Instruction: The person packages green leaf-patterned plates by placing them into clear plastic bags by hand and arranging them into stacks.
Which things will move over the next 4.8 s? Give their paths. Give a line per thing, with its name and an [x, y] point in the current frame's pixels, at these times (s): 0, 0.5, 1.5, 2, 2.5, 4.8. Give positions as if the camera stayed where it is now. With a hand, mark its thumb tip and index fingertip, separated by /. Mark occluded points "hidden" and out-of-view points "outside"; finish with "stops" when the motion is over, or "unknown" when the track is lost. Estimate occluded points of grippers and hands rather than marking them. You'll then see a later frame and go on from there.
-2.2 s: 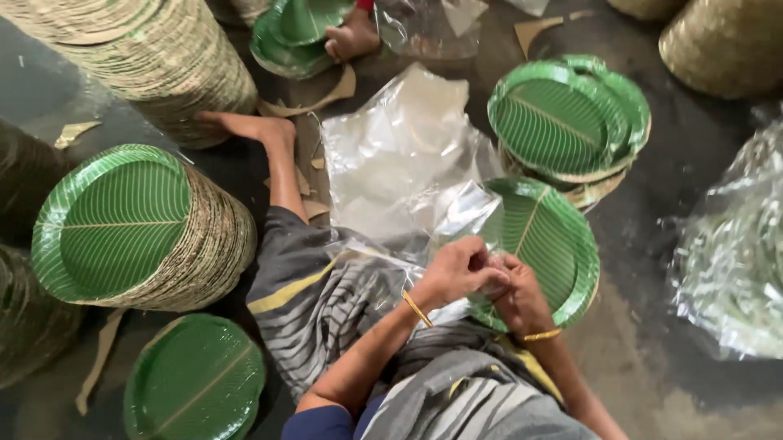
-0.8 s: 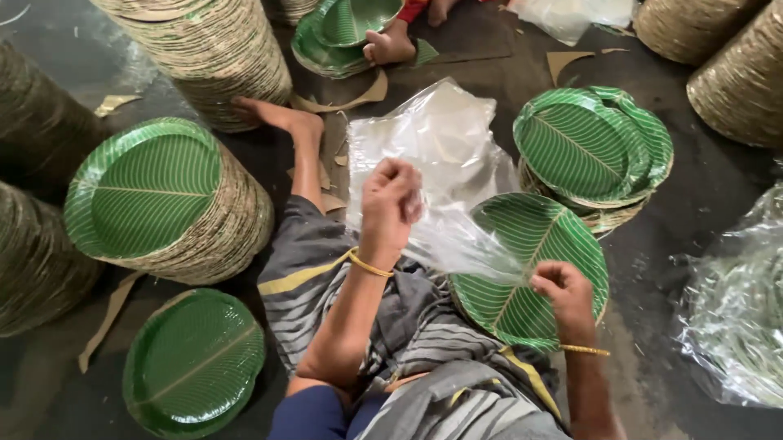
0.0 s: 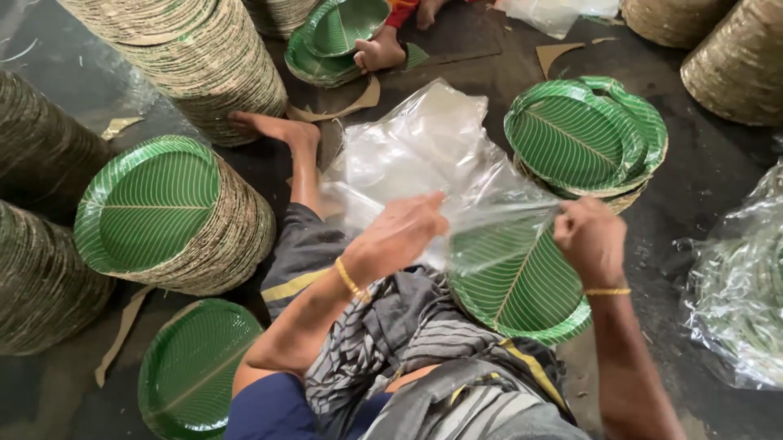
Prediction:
clear plastic bag: [477, 220] [499, 219] [534, 146] [538, 160] [553, 183] hidden
left hand: [430, 228]/[442, 231] [487, 221]/[500, 199] [455, 167]/[474, 142] [456, 192]/[458, 187] [481, 216]/[460, 212] unknown
right hand: [561, 212]/[562, 210] [498, 228]/[501, 205] [595, 207]/[600, 212] [599, 243]/[598, 228] [607, 246]/[606, 224] [589, 218]/[599, 211]

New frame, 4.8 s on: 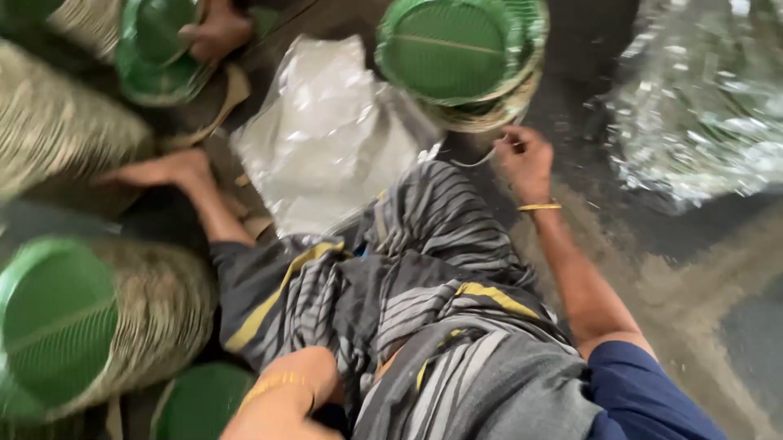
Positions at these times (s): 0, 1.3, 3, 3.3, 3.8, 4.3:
green fine-lined leaf plate: [206, 406] [206, 406] [206, 406] [226, 426] outside [277, 286]
stack of green leaf-patterned plates: hidden hidden [360, 235] [337, 235] [334, 239] [284, 292]
right hand: [498, 146]/[504, 135] [454, 369]/[436, 363] [434, 220]/[417, 216] [400, 240]/[373, 220] [397, 237]/[367, 200] [320, 306]/[307, 246]

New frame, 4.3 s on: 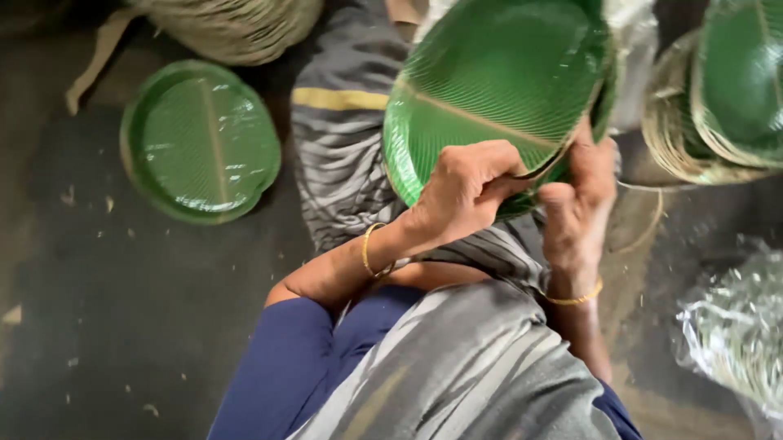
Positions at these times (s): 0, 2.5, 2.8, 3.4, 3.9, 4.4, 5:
green fine-lined leaf plate: [495, 104] [227, 156] stops
stack of green leaf-patterned plates: [514, 122] [546, 117] [546, 119] [541, 111] [554, 126] [549, 100] [537, 106]
small bunch of green leaf-patterned plates: hidden hidden hidden [461, 9] [564, 118] hidden hidden
left hand: [513, 178]/[517, 174] outside unknown
right hand: [560, 182]/[577, 107] [569, 188]/[576, 166] [575, 186]/[582, 164] [573, 163]/[579, 144] [617, 202]/[603, 173] [569, 143]/[574, 111] [507, 174]/[568, 103]

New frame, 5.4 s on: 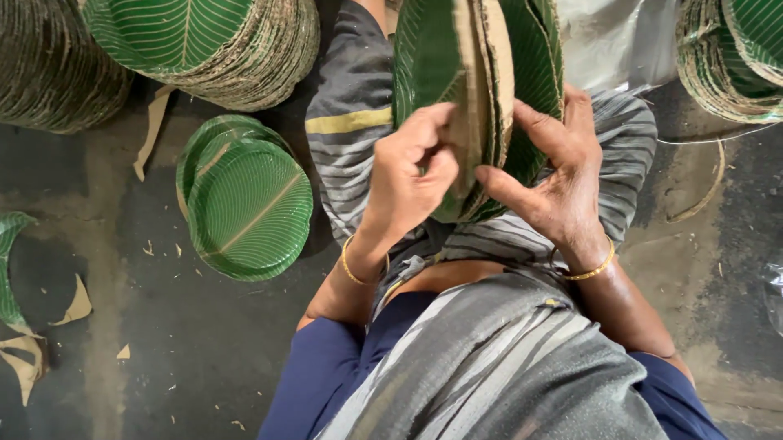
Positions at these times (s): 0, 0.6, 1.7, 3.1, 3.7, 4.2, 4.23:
left hand: [444, 147]/[457, 116] [396, 158]/[408, 140] [474, 165]/[473, 147] [473, 165]/[472, 124] [472, 176]/[447, 101] stops
right hand: [483, 172]/[511, 104] [498, 166]/[513, 118] [473, 185]/[500, 128] [489, 168]/[503, 117] [482, 175]/[502, 130] [487, 178]/[507, 144] [489, 176]/[507, 143]

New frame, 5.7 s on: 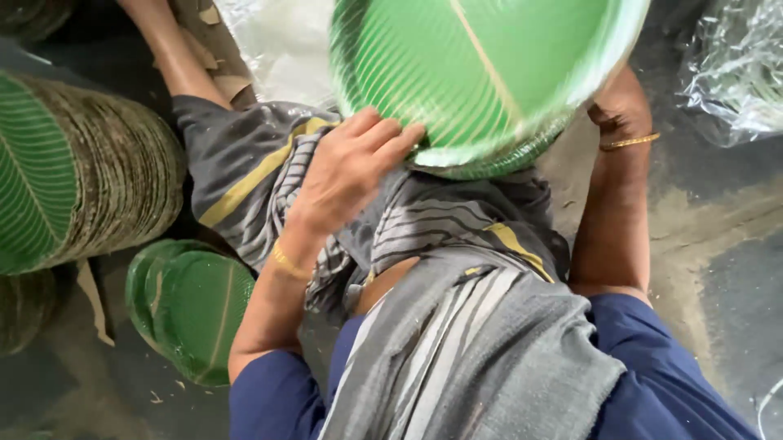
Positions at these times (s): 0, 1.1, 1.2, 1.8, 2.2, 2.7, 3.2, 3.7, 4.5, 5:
stack of green leaf-patterned plates: [483, 67] [521, 72] [517, 67] [508, 69] [501, 70] [505, 79] [514, 77] stops
clear plastic bag: hidden hidden hidden outside [362, 2] outside [453, 63] [445, 50] [439, 81] [482, 74]
left hand: [387, 146]/[405, 114] [431, 65]/[430, 65] [406, 37]/[418, 67] [418, 12]/[407, 4] outside [363, 2]/outside [483, 138]/[489, 120] [484, 107]/[469, 90] [349, 83]/outside unknown
right hand: [567, 71]/[570, 15] [435, 93]/[466, 20] [434, 93]/[465, 21] [430, 100]/[459, 26] [425, 101]/[449, 29] [428, 95]/[451, 27] [512, 67]/[511, 63] [471, 85]/[483, 91] [537, 69]/[546, 73] [504, 107]/[508, 109]

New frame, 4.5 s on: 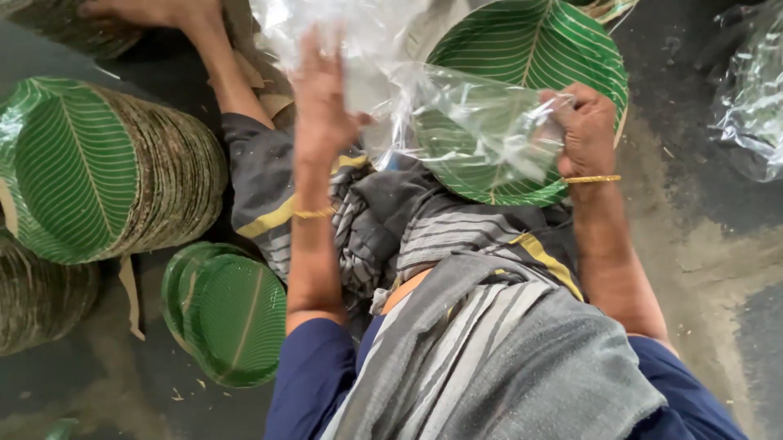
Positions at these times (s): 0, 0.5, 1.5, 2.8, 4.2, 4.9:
stack of green leaf-patterned plates: [524, 100] [524, 100] [524, 100] [524, 100] [529, 122] [550, 89]
clear plastic bag: [453, 110] [492, 104] [459, 70] outside [528, 99] [529, 106]
right hand: [546, 99]/[554, 103] [515, 134]/[518, 135] [558, 104]/[561, 101] [626, 6]/[631, 5] [627, 150]/[633, 144] [664, 156]/[672, 138]

